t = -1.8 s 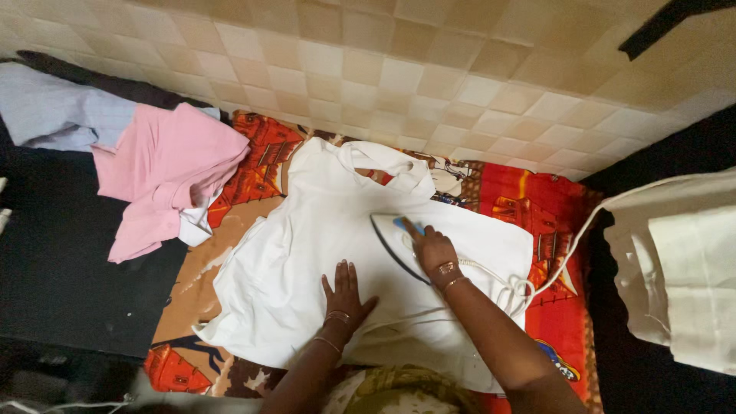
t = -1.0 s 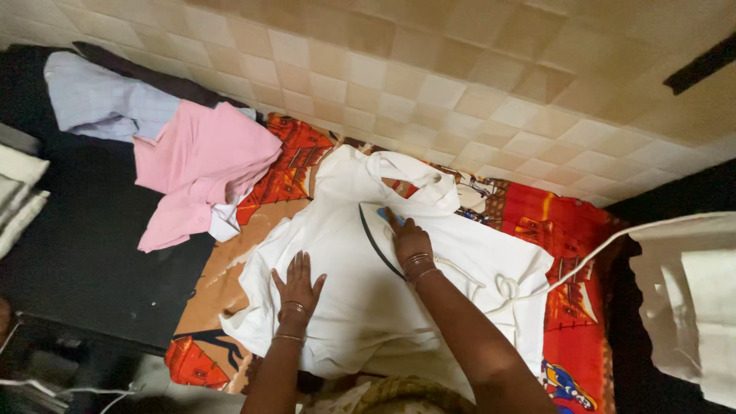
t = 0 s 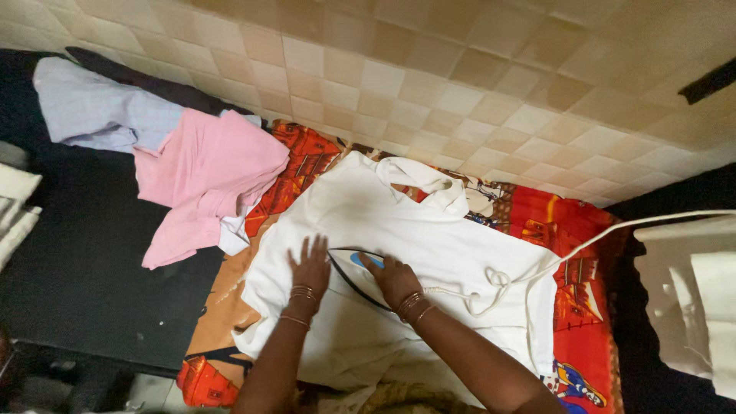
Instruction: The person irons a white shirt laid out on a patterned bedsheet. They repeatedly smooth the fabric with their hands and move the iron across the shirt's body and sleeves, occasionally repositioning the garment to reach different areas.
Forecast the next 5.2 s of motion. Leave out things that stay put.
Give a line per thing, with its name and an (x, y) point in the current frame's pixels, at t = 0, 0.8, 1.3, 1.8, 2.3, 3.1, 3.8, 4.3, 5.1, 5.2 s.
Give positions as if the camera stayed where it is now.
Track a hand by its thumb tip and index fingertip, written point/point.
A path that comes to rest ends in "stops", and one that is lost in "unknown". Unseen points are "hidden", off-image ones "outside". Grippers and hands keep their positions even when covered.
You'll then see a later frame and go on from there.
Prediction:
white and blue iron: (362, 275) (457, 259) (509, 300) (539, 322) (595, 309) (645, 314) (639, 336) (635, 332) stops
left hand: (333, 264)/(328, 238) (327, 266)/(314, 239) (325, 268)/(310, 244) (341, 289)/(319, 266) (367, 338)/(339, 310) (373, 352)/(348, 324) (370, 353)/(346, 324) (371, 353)/(347, 324) (370, 399)/(365, 354) (347, 398)/(351, 363)
right hand: (386, 276)/(361, 253) (475, 265)/(471, 233) (523, 303)/(524, 271) (547, 329)/(550, 296) (598, 293)/(615, 279) (633, 318)/(667, 317) (609, 339)/(636, 335) (613, 338)/(642, 335) (494, 369)/(497, 351) (503, 380)/(505, 377)

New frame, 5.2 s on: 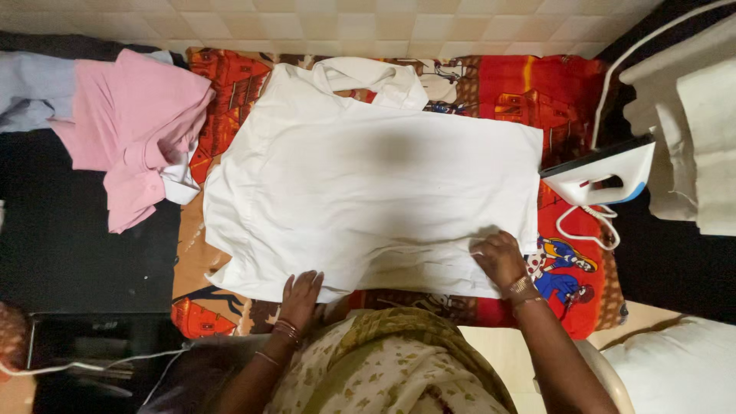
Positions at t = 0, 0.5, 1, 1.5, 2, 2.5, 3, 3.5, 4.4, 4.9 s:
left hand: (323, 300)/(320, 270) (282, 276)/(286, 269) (281, 265)/(284, 259) (330, 283)/(322, 252) (243, 228)/(251, 218) (65, 154)/(107, 125) (287, 287)/(255, 252) (235, 288)/(243, 283) (235, 212)/(203, 197) (182, 229)/(186, 230)
right hand: (474, 255)/(474, 252) (449, 267)/(452, 256) (472, 262)/(483, 247) (432, 271)/(440, 266) (457, 244)/(463, 221) (487, 261)/(493, 248) (496, 265)/(506, 253) (518, 335)/(515, 322) (518, 229)/(520, 235) (538, 254)/(537, 247)

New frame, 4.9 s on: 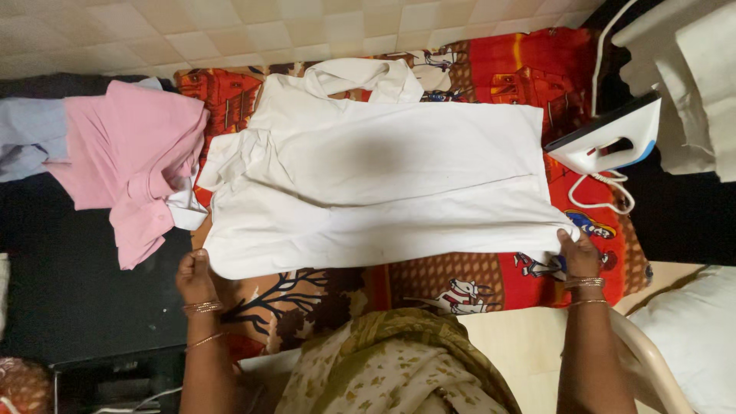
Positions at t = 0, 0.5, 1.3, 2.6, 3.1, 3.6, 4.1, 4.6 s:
white and blue iron: (609, 137) (609, 137) (609, 137) (609, 137) (620, 140) (572, 144) (425, 251) (512, 236)
white shirt: (374, 178) (377, 198) (380, 196) (376, 190) stops
left hand: (203, 252)/(207, 252) (228, 245)/(228, 248) (309, 238)/(300, 224) (372, 251)/(367, 218) (365, 245)/(358, 214) stops
right hand: (556, 227)/(553, 221) (552, 247)/(567, 231) (537, 224)/(560, 208) (459, 234)/(474, 209) (612, 164)/(662, 161) (582, 167)/(613, 150) (443, 261)/(430, 228) (522, 231)/(536, 201)

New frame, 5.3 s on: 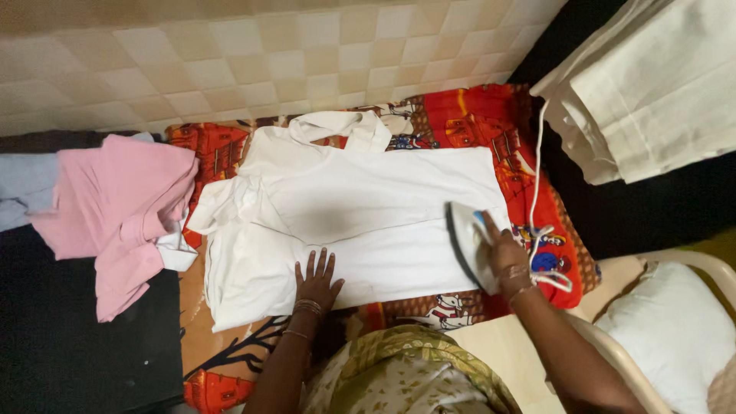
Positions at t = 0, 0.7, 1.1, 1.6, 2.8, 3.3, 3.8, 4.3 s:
white and blue iron: (471, 244) (507, 226) (382, 269) (358, 275) (450, 227) (458, 223) (474, 169) (486, 165)
left hand: (342, 280)/(331, 253) (358, 280)/(333, 255) (353, 284)/(323, 254) (317, 293)/(271, 273) (372, 289)/(351, 258) (382, 286)/(354, 256) unknown
right hand: (489, 244)/(486, 213) (511, 217)/(516, 189) (402, 261)/(372, 248) (378, 262)/(343, 258) (468, 226)/(455, 198) (473, 221)/(460, 194) (482, 164)/(479, 137) (495, 157)/(492, 130)

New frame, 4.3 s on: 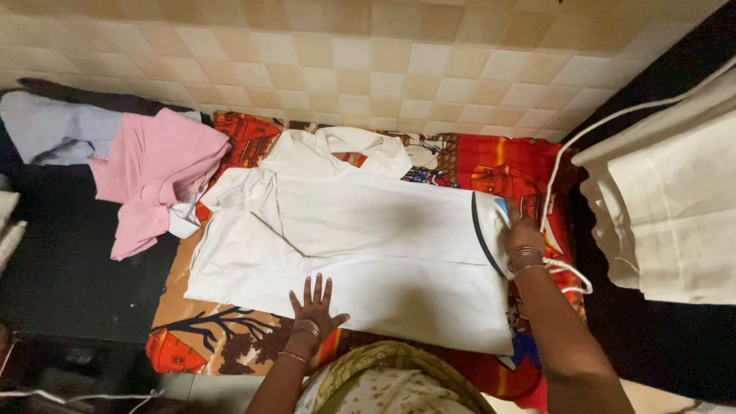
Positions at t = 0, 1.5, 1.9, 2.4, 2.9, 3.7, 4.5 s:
white and blue iron: (493, 232) (357, 230) (475, 225) (460, 285) (548, 285) (573, 330) (408, 298)
left hand: (347, 317)/(328, 278) (346, 309)/(325, 272) (346, 312)/(327, 275) (348, 314)/(329, 275) (402, 301)/(394, 279) (506, 267)/(505, 245) (367, 291)/(359, 263)
right hand: (504, 227)/(509, 198) (377, 230)/(359, 205) (485, 224)/(490, 191) (481, 287)/(475, 254) (555, 292)/(584, 267) (578, 346)/(602, 348) (420, 306)/(420, 275)

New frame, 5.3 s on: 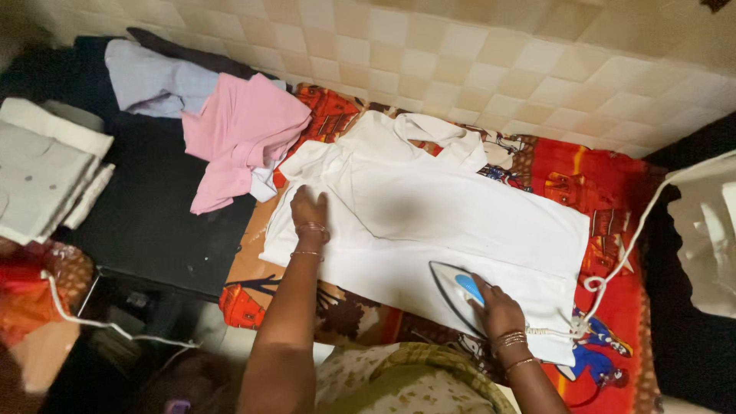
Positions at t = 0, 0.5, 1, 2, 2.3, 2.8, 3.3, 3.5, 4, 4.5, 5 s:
white and blue iron: (461, 294) (451, 313) (498, 319) (665, 359) (617, 321) (620, 243) (675, 256) (676, 246) stops
white shirt: (423, 230) (427, 243) (440, 247) (449, 247) (449, 245) (438, 246) (442, 244) (441, 247) (444, 244) (448, 244) (440, 242)
left hand: (324, 193)/(304, 187) (314, 168)/(299, 171) (370, 150)/(360, 146) (499, 315)/(495, 296) (403, 307)/(393, 279) (378, 288)/(383, 280) (380, 294)/(382, 286) (381, 296)/(381, 283) (383, 296)/(381, 282) (377, 289)/(380, 282) (353, 272)/(360, 265)
right hand: (471, 302)/(475, 274) (466, 324)/(471, 297) (514, 337)/(533, 324) (661, 381)/(701, 381) (624, 339)/(655, 327) (618, 262)/(650, 257) (656, 271)/(699, 256) (657, 254)/(701, 242) (647, 250)/(677, 243) (531, 337)/(539, 298) (598, 283)/(600, 273)

